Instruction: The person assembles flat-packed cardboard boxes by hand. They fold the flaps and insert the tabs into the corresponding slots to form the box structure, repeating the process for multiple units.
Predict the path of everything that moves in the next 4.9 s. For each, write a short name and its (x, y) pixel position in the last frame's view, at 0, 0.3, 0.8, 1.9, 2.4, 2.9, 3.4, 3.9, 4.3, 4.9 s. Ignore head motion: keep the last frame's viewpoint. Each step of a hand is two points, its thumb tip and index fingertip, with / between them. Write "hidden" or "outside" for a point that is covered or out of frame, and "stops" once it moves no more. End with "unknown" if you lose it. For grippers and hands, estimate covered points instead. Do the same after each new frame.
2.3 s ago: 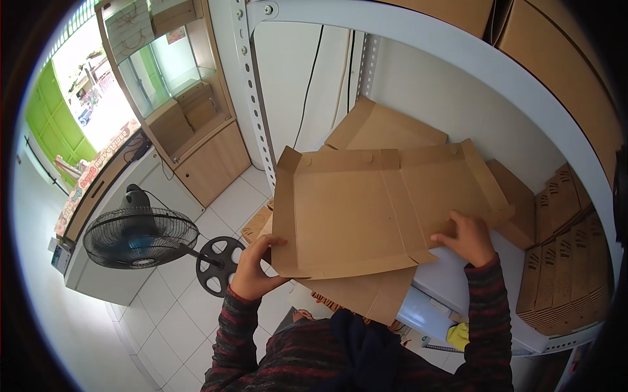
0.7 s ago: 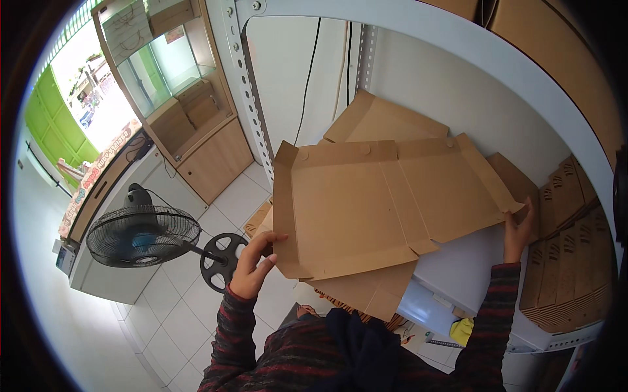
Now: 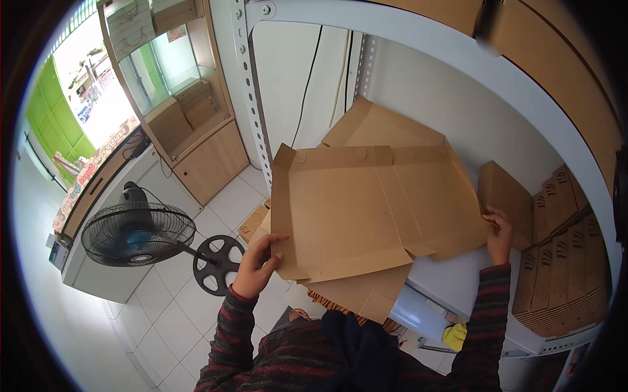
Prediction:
brown die-cut cardboard box blank: (389, 202) (390, 204) (379, 233) (382, 241) (381, 248) (376, 233) (399, 236) (418, 239) (429, 184) (391, 198)
left hand: (279, 257)/(285, 238) (273, 258)/(280, 234) (227, 249)/(243, 226) (421, 214)/(433, 191) (422, 223)/(426, 205) (420, 190)/(421, 185) (328, 188)/(324, 162) (266, 220)/(261, 216) (347, 127)/(350, 87) (325, 285)/(340, 268)
right hand: (489, 221)/(489, 215) (496, 222)/(500, 219) (480, 241)/(477, 235) (481, 223)/(478, 209) (480, 219)/(476, 208) (478, 224)/(477, 210) (505, 218)/(505, 202) (530, 230)/(531, 214) (505, 245)/(509, 231) (432, 298)/(439, 276)

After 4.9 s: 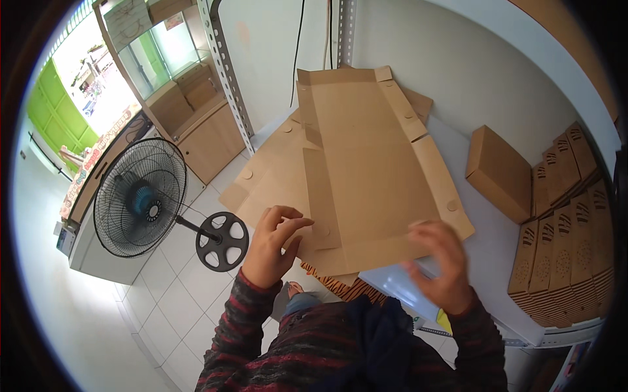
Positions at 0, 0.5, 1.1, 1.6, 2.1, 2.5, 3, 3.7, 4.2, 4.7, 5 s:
brown die-cut cardboard box blank: (365, 152) (370, 156) (386, 142) (360, 161) (348, 149) (354, 149) (361, 147) stops
left hand: (297, 242)/(310, 223) (339, 285)/(352, 263) (302, 244)/(317, 240) (263, 230)/(271, 208) (302, 255)/(299, 253) (320, 236)/(315, 229) (328, 241)/(336, 227) (329, 246)/(339, 230) (330, 255)/(336, 238) (326, 248)/(327, 248) (330, 244)/(327, 243)
right hand: (409, 261)/(415, 236) (466, 205)/(483, 189) (470, 206)/(465, 190) (376, 258)/(368, 236) (357, 235)/(355, 229) (356, 250)/(354, 243) (358, 244)/(358, 240) (357, 245)/(356, 238) (346, 237)/(342, 225) (343, 239)/(347, 235) (342, 241)/(346, 236)

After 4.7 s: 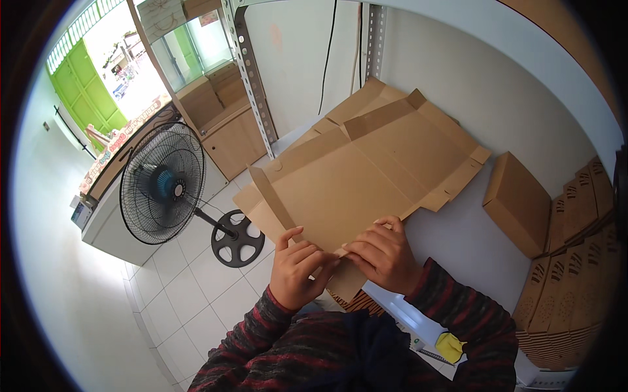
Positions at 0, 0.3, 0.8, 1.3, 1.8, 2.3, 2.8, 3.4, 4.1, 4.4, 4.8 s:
brown die-cut cardboard box blank: (378, 169) (377, 168) (379, 168) (382, 168) (386, 161) (395, 163) (402, 151) (391, 178) (390, 178) (388, 173) (371, 156)
left hand: (331, 261)/(331, 262) (336, 258)/(333, 257) (337, 270)/(323, 252) (339, 260)/(327, 260) (331, 260)/(320, 260) (323, 262)/(319, 262) (279, 218)/(273, 218) (328, 229)/(332, 214) (274, 192)/(263, 171) (260, 187)/(267, 180) (296, 291)/(257, 245)
right hand: (349, 254)/(353, 251) (347, 256)/(352, 252) (351, 251)/(352, 246) (366, 236)/(358, 226) (468, 186)/(460, 164) (491, 172)/(484, 149) (487, 205)/(487, 183) (450, 230)/(450, 227) (439, 226)/(438, 222) (446, 202)/(446, 190) (476, 160)/(469, 143)

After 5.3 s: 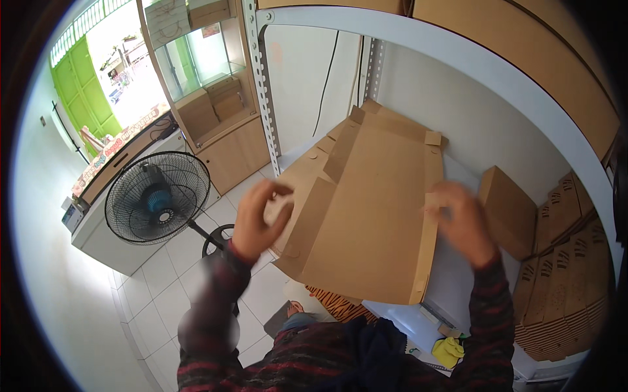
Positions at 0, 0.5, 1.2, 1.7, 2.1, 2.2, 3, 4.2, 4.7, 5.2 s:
brown die-cut cardboard box blank: (378, 196) (380, 192) (329, 185) (316, 185) (325, 178) stops
left hand: (289, 205)/(289, 192) (340, 146)/(335, 141) (284, 198)/(284, 197) (351, 253)/(355, 234) (389, 260)/(407, 235) (386, 261)/(402, 236) (390, 232)/(396, 231) (389, 240)/(401, 236) (392, 241)/(399, 235) (389, 247)/(402, 243)
right hand: (429, 211)/(434, 195) (371, 303)/(377, 301) (439, 203)/(439, 200) (430, 255)/(426, 248) (410, 242)/(419, 236) (409, 242)/(418, 236) (402, 266)/(406, 265) (406, 257)/(410, 255) (409, 254)/(413, 250) (410, 245)/(416, 243)

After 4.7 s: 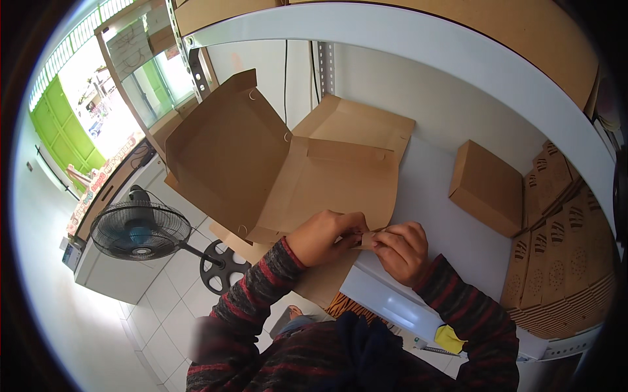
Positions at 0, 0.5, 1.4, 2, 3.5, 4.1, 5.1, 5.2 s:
brown die-cut cardboard box blank: (282, 184) (280, 186) (280, 185) (294, 195) (286, 188) (307, 180) (344, 175) (345, 172)
left hand: (356, 239)/(362, 232) (353, 246)/(367, 240) (360, 240)/(360, 232) (342, 297)/(345, 286) (207, 208)/(198, 186) (225, 165)/(223, 163) (265, 224)/(262, 214) (267, 225)/(262, 215)
right hand: (377, 249)/(380, 246) (376, 240)/(383, 237) (369, 239)/(376, 241) (386, 218)/(396, 211) (344, 275)/(355, 244) (425, 267)/(424, 261) (299, 247)/(299, 242) (301, 243)/(301, 240)

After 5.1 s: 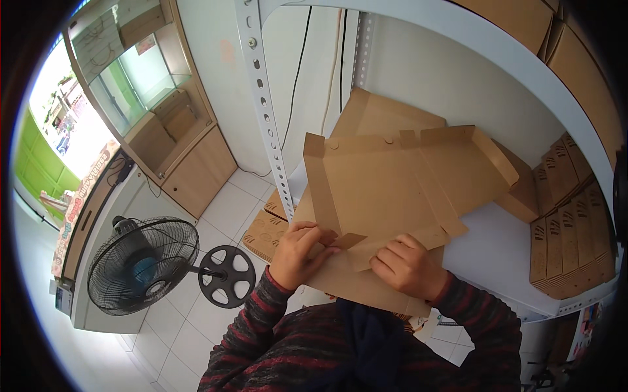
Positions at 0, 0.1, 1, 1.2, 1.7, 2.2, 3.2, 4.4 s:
brown die-cut cardboard box blank: (422, 186) (422, 183) (410, 171) (410, 170) (408, 170) stops
left hand: (334, 248)/(331, 238) (338, 249)/(333, 240) (359, 249)/(365, 240) (358, 250)/(367, 240) (356, 252)/(366, 238) (364, 261)/(366, 240) (354, 250)/(355, 247) (361, 249)/(354, 250)
right hand: (382, 266)/(383, 262) (381, 262)/(382, 258) (382, 251)/(384, 251) (382, 249)/(384, 251) (380, 248)/(377, 245) (376, 241)/(373, 228) (372, 243)/(373, 240) (367, 241)/(371, 238)

